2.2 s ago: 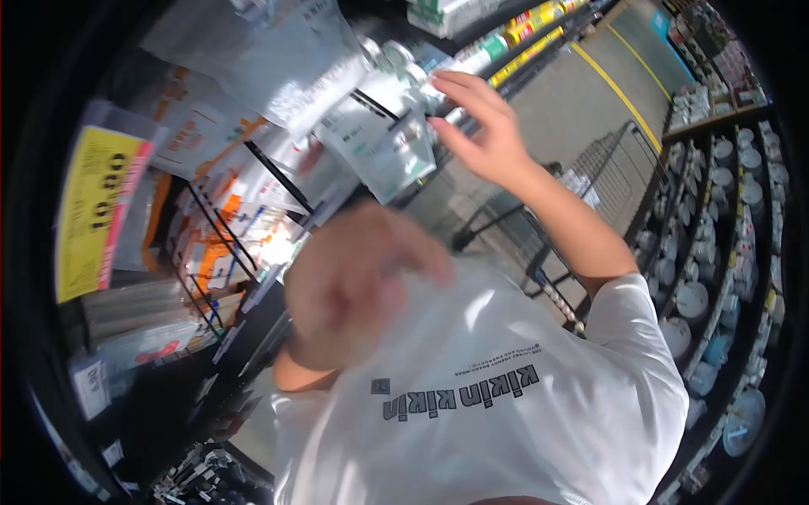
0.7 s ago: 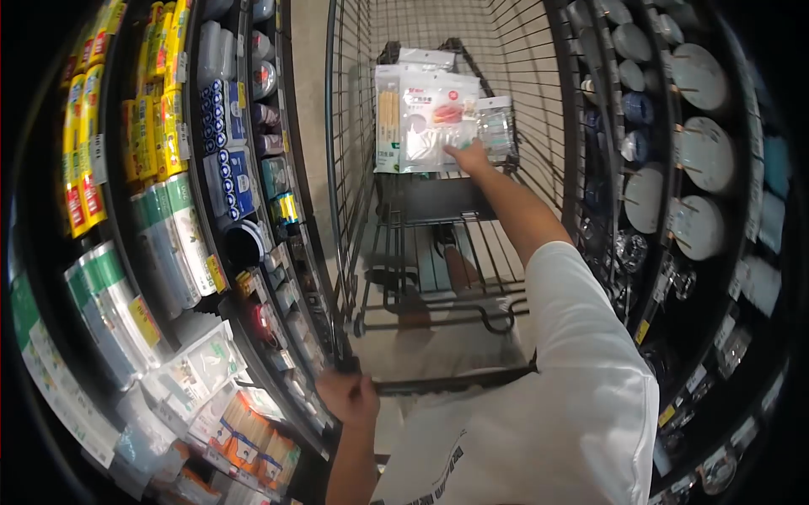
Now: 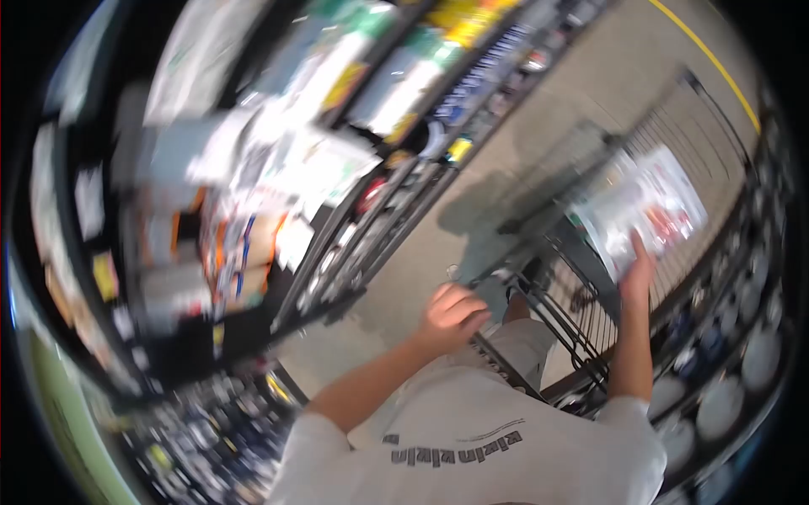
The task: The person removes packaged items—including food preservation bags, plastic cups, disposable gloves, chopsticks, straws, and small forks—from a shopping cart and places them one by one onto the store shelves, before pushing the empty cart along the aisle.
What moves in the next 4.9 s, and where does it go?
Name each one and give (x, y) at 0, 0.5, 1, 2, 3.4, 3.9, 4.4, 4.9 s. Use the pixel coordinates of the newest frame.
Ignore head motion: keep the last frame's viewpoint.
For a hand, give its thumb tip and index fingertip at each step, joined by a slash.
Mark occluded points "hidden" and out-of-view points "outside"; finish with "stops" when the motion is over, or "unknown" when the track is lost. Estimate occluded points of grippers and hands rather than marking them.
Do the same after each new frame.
white and red disposable glove pack: (648, 208) (353, 411) (240, 358) (227, 351) (294, 298) (290, 259) (277, 243) (282, 230)
left hand: (487, 313)/(481, 308) (311, 386)/(280, 326) (241, 380)/(219, 374) (233, 375)/(213, 369) (286, 318)/(290, 305) (277, 264)/(285, 262) (255, 245)/(268, 242) (260, 233)/(269, 234)
right hand: (634, 233)/(636, 223) (376, 401)/(362, 392) (264, 379)/(246, 380) (239, 365)/(220, 363) (280, 290)/(287, 274) (272, 239)/(283, 236) (260, 217)/(272, 215) (271, 209)/(282, 204)

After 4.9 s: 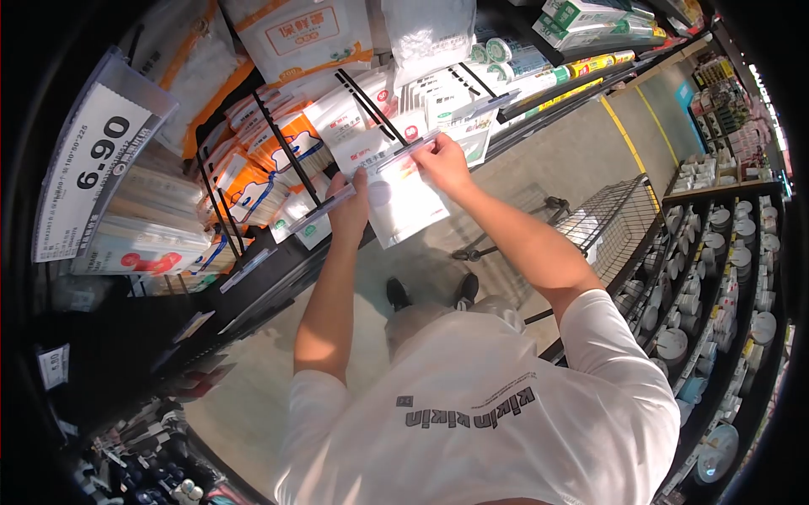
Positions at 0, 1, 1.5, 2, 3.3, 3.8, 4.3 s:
white and red disposable glove pack: (396, 181) (401, 155) stops
white and green disposable glove pack: hidden (578, 262) (578, 262) (576, 255) (669, 298) (655, 306) (668, 302)
wire shopping cart: (594, 240) (594, 240) (603, 259) (603, 258) (683, 281) stops
left hand: (362, 171)/(360, 180) (537, 265)/(532, 261) (575, 279)/(574, 259) (571, 281)/(568, 263) (634, 294)/(643, 283) (616, 324)/(622, 316) (612, 319)/(618, 315)
right hand: (410, 151)/(417, 152) (604, 292)/(604, 294) (570, 275)/(566, 284) (567, 261)/(562, 271) (661, 279)/(678, 266) (645, 285)/(667, 274) (650, 295)/(669, 282)

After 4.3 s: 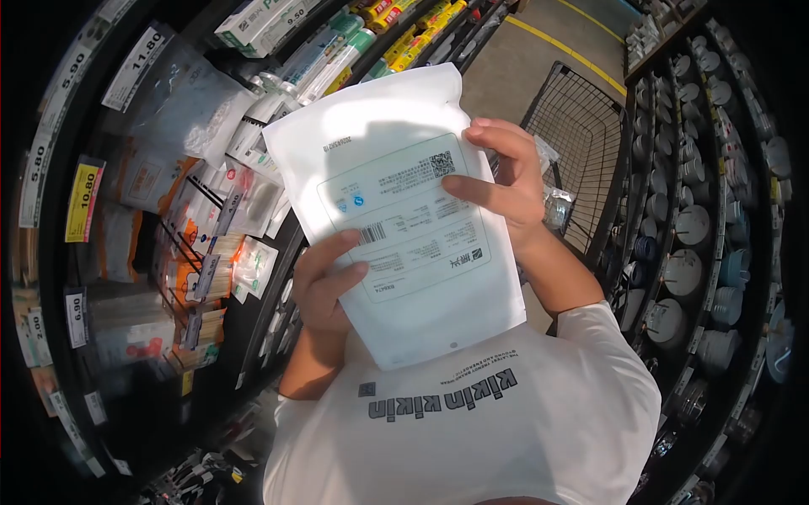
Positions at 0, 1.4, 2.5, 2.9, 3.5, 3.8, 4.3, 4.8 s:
white and green disposable glove pack: (398, 217) (375, 211) (293, 165) (293, 169) (300, 170) (294, 164) (310, 158) (310, 158)
wire shopping cart: (569, 158) (569, 158) (569, 158) (569, 158) (569, 158) (569, 158) (569, 158) (580, 111)
left hand: (386, 269)/(360, 266) (351, 227)/(351, 230) (265, 162)/(274, 166) (262, 164)/(273, 170) (270, 165)/(278, 168) (270, 167)/(274, 174) (344, 232)/(344, 236) (501, 203)/(500, 187)
right hand: (443, 210)/(442, 178) (379, 185)/(374, 179) (288, 130)/(305, 122) (280, 129)/(302, 124) (280, 127)/(306, 125) (275, 131)/(303, 128) (453, 170)/(457, 168) (523, 205)/(524, 209)

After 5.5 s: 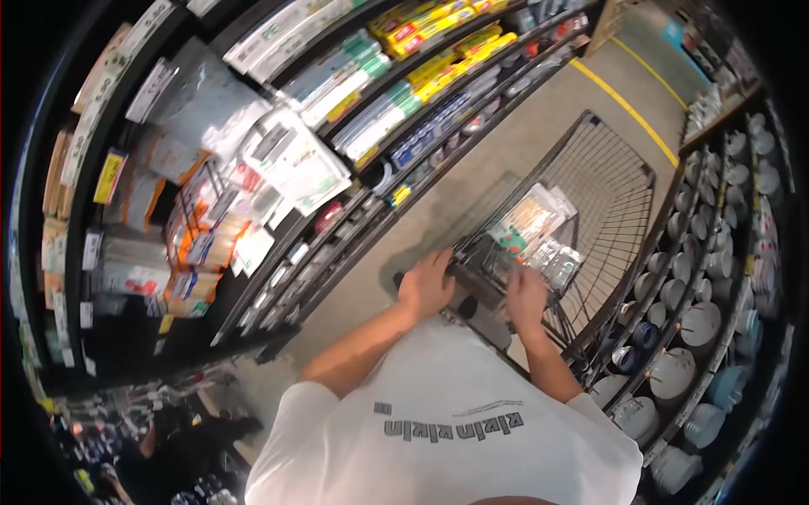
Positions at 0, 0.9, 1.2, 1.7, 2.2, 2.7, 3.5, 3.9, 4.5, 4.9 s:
green and clear chopstick pack: (527, 221) (527, 221) (527, 221) (527, 221) (522, 239) (524, 254) (319, 422) (331, 479) (336, 452) (302, 376)
wire shopping cart: (562, 234) (574, 250) (583, 265) (578, 252) (544, 235) (481, 297) (576, 223) stops
left hand: (453, 278)/(450, 250) (448, 290)/(447, 263) (446, 295)/(446, 269) (437, 308)/(437, 285) (435, 335)/(433, 309) (440, 338)/(434, 318) (315, 464)/(314, 440) (285, 470)/(268, 468) (306, 451)/(283, 438) (321, 408)/(316, 394)
right hand: (498, 277)/(506, 278) (486, 287)/(493, 289) (485, 295)/(492, 294) (504, 279)/(505, 282) (503, 263)/(511, 266) (520, 263)/(520, 263) (356, 476)/(352, 452) (313, 449)/(294, 437) (330, 420)/(310, 405) (348, 408)/(338, 390)

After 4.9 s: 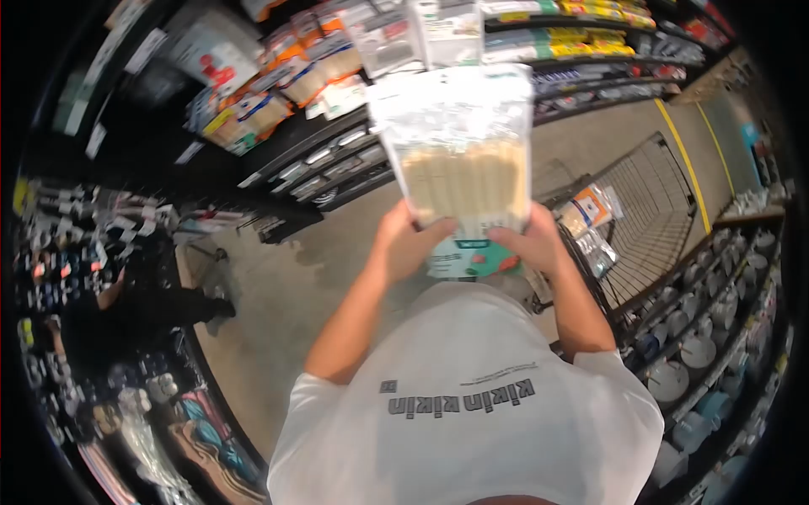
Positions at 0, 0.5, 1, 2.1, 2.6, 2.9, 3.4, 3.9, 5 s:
green and clear chopstick pack: (461, 170) (485, 133) (449, 133) (227, 175) (215, 162) (215, 160) (217, 148) (234, 138) (230, 132)
wire shopping cart: (619, 221) (619, 221) (619, 221) (619, 221) (619, 221) (619, 221) (619, 221) (619, 221) (491, 174)
left hand: (450, 226)/(449, 208) (482, 178)/(472, 164) (414, 132)/(423, 133) (220, 179)/(221, 174) (208, 168)/(210, 164) (208, 164)/(209, 160) (213, 151)/(210, 150) (225, 140)/(225, 138) (317, 191)/(325, 190)
right hand: (491, 231)/(489, 206) (522, 185)/(509, 162) (484, 128)/(462, 123) (230, 172)/(233, 162) (218, 158)/(229, 149) (216, 155)/(227, 147) (219, 142)/(227, 128) (352, 155)/(352, 153) (433, 215)/(464, 223)

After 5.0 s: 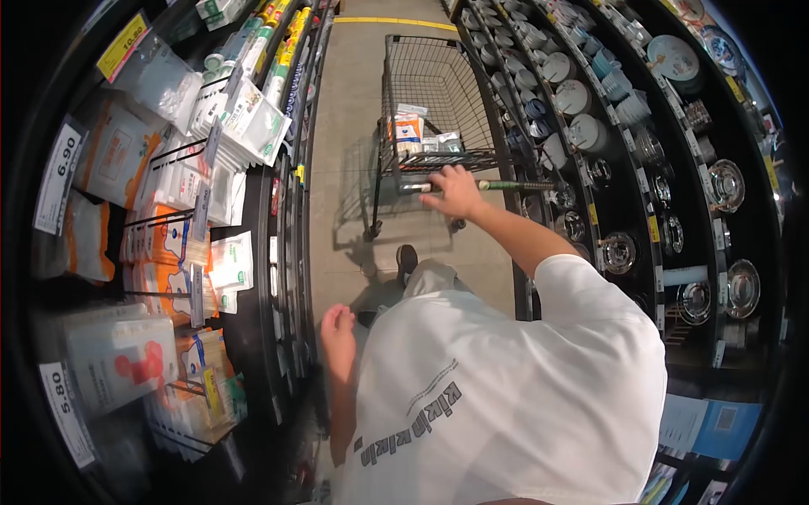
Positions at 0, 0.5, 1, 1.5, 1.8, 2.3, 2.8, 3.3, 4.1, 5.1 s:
orange chopstick pack with bear: (406, 135) (406, 135) (394, 194) (385, 192) (419, 164) (386, 138) (225, 233) (242, 265) (259, 243) (289, 331)
wire shopping cart: (436, 120) (430, 165) (426, 165) (426, 167) (427, 165) (426, 153) stops
left hand: (345, 310)/(343, 305) (369, 254)/(355, 239) (371, 277)/(365, 275) (370, 272)/(364, 271) (377, 262)/(365, 254) (395, 224)/(363, 175) (230, 296)/(243, 221) (232, 290)/(306, 218) (266, 266)/(361, 222) (286, 369)/(268, 367)
right hand: (422, 198)/(435, 179) (424, 224)/(424, 220) (393, 211)/(410, 209) (385, 200)/(390, 200) (422, 173)/(425, 172) (433, 215)/(418, 185) (373, 366)/(302, 303) (372, 259)/(361, 256) (360, 245)/(363, 230) (278, 352)/(261, 335)

